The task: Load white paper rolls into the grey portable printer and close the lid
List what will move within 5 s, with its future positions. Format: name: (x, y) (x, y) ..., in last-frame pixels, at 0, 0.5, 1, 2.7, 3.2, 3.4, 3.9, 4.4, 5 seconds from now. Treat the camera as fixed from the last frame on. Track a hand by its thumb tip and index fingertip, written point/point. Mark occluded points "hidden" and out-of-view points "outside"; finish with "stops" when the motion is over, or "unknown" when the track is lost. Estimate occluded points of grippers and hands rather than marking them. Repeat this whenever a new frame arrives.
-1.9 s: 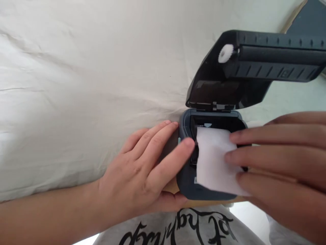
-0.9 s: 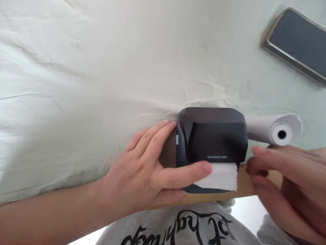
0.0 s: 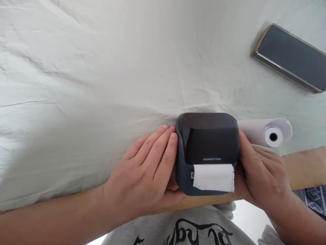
thin white paper roll with wide black core: (214, 177) (214, 177) (214, 177) hidden hidden hidden outside stops
thicker white paper roll with small core: (264, 133) (264, 133) (264, 133) (264, 133) (264, 133) (264, 133) (260, 133) (292, 164) (220, 137)
left hand: (185, 175)/(177, 136) (187, 177)/(175, 137) (183, 174)/(177, 136) (184, 178)/(178, 138) (179, 172)/(178, 136) (175, 171)/(178, 136) (180, 174)/(178, 138) (183, 177)/(177, 137) (183, 174)/(178, 137)
right hand: (233, 154)/(242, 122) (232, 154)/(242, 121) (241, 159)/(236, 170) unknown

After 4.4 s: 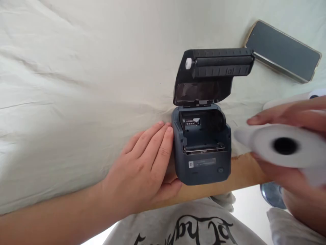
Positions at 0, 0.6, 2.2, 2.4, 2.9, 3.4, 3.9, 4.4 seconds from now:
grey portable printer with black lid: (202, 145) (202, 146) (201, 142) (202, 144) (201, 144) (201, 143) (192, 132) (190, 131)
thicker white paper roll with small core: (275, 143) (212, 126) (204, 139) (209, 162) (212, 163) (212, 163) (199, 153) (197, 150)
left hand: (180, 169)/(173, 131) (180, 166)/(173, 131) (178, 164)/(196, 160) (180, 167)/(187, 151) (172, 165)/(189, 149) (193, 177)/(171, 128) (180, 167)/(166, 117) (175, 159)/(164, 119)
right hand: (238, 157)/(234, 132) (219, 131)/(230, 137) (248, 116)/(258, 60) (269, 113)/(251, 87) (204, 142)/(196, 115) (210, 130)/(199, 98) (212, 155)/(204, 77) (211, 151)/(201, 72)

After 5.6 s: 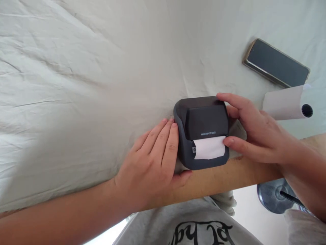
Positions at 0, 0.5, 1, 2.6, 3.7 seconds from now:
thicker white paper roll with small core: (209, 148) (208, 148) (208, 148) (203, 124) (272, 98)
left hand: (193, 164)/(177, 126) (190, 161)/(179, 128) (174, 148)/(169, 129) (177, 178)/(155, 160) (222, 208)/(141, 182)
right hand: (219, 138)/(213, 90) (221, 138)/(219, 79) (239, 106)/(237, 68) (216, 114)/(213, 118) (239, 106)/(243, 102)

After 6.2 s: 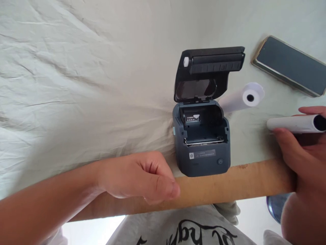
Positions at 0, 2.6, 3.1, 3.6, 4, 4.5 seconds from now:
grey portable printer with black lid: (202, 139) (202, 139) (206, 144) (208, 146) (210, 137) (202, 139)
thin white paper roll with wide black core: (297, 124) (207, 153) (204, 154) (207, 156) (207, 156) (198, 168)
right hand: (267, 128)/(291, 110) (220, 151)/(221, 166) (216, 151)/(232, 171) (218, 161)/(240, 170) (217, 132)/(249, 151) (224, 141)/(240, 157)

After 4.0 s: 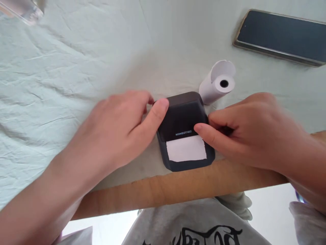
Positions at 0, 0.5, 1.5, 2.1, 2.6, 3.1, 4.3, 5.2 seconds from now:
grey portable printer with black lid: (185, 131) (182, 134) (179, 131) (178, 128) (178, 122) (178, 122) (177, 120) (181, 122)
thin white paper roll with wide black core: (186, 148) (179, 164) (178, 149) (178, 146) (178, 138) stops
right hand: (194, 125)/(234, 141) (193, 134)/(227, 149) (189, 117)/(221, 135) (190, 118)/(219, 131) (187, 121)/(213, 125) (189, 120)/(213, 125) (179, 129)/(206, 124) (190, 108)/(227, 132)

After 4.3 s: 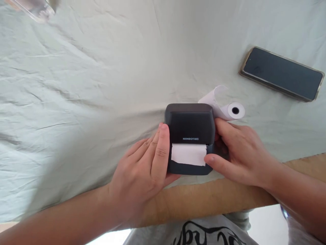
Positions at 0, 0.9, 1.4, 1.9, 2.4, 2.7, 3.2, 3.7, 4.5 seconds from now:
thin white paper roll with wide black core: (188, 154) (188, 154) (188, 154) (195, 139) (307, 73) (280, 86) (268, 87) (247, 95) (247, 95)
thicker white paper roll with small core: (228, 110) (228, 110) (228, 110) (228, 110) (228, 110) (228, 110) (228, 110) (228, 110) (231, 118)
left hand: (184, 163)/(181, 121) (194, 181)/(182, 145) (185, 173)/(187, 152) (181, 181)/(192, 176) (184, 167)/(183, 143) (189, 168)/(184, 146) (187, 166)/(184, 147) (187, 165)/(186, 147) (187, 165)/(183, 145)
right hand: (196, 151)/(216, 144) (209, 133)/(239, 156) (213, 114)/(210, 129) (211, 127)/(208, 126) (306, 70)/(292, 64) (254, 96)/(262, 89) (240, 92)/(260, 79) unknown

